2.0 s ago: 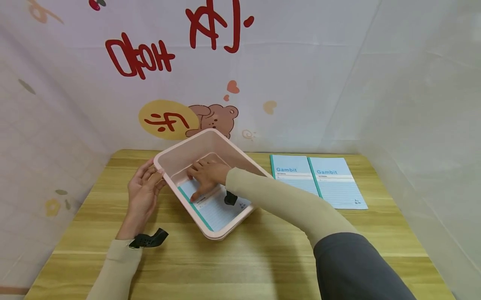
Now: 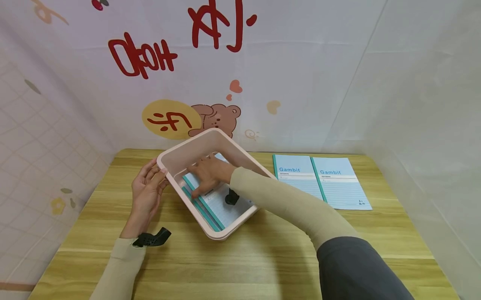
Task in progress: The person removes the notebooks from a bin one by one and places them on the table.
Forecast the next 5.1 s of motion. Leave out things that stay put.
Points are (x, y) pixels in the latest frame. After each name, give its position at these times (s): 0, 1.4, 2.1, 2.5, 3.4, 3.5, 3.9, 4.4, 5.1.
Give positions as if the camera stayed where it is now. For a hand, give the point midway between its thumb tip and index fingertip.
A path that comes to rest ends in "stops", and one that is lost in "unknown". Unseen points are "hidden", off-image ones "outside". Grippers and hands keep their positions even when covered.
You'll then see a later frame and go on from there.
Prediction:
light blue notebook with teal spine: (220, 191) (213, 169) (228, 149) (254, 142) (304, 162) (306, 167) (307, 190) (304, 213) (308, 234)
right hand: (187, 183) (181, 146) (195, 121) (225, 110) (290, 132) (291, 137) (291, 160) (285, 185) (282, 206)

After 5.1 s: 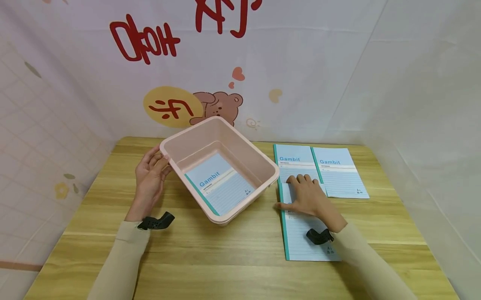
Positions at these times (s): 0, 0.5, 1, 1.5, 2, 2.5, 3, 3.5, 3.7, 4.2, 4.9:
light blue notebook with teal spine: (309, 221) (310, 231) stops
right hand: (283, 195) (283, 205) (287, 198) (290, 177) (282, 154) (262, 144) (238, 139) (215, 141) (208, 142) (197, 151) (191, 166)

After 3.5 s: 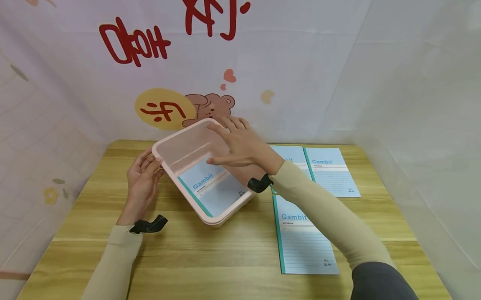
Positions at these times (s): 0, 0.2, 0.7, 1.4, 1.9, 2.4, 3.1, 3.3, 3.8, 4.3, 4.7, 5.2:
light blue notebook with teal spine: (212, 186) (212, 186) (212, 186) (212, 186) (212, 186) (212, 186) (213, 182) (214, 181) (214, 177) (212, 171) (211, 166) (208, 156)
right hand: (207, 142) (200, 143) (189, 152) (184, 168) (186, 180) (188, 180) (186, 178) (185, 177) (182, 171) (181, 163) (179, 154) (175, 141)

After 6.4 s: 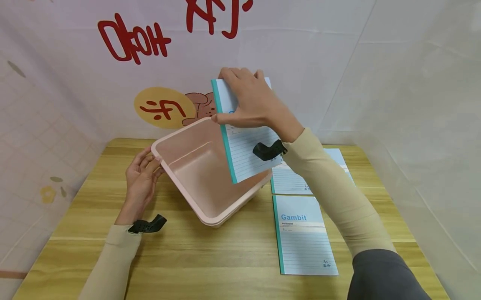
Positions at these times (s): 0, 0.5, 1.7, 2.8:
light blue notebook with teal spine: (249, 129) (289, 139) (343, 208) (356, 236)
right hand: (215, 98) (261, 112) (318, 180) (324, 210)

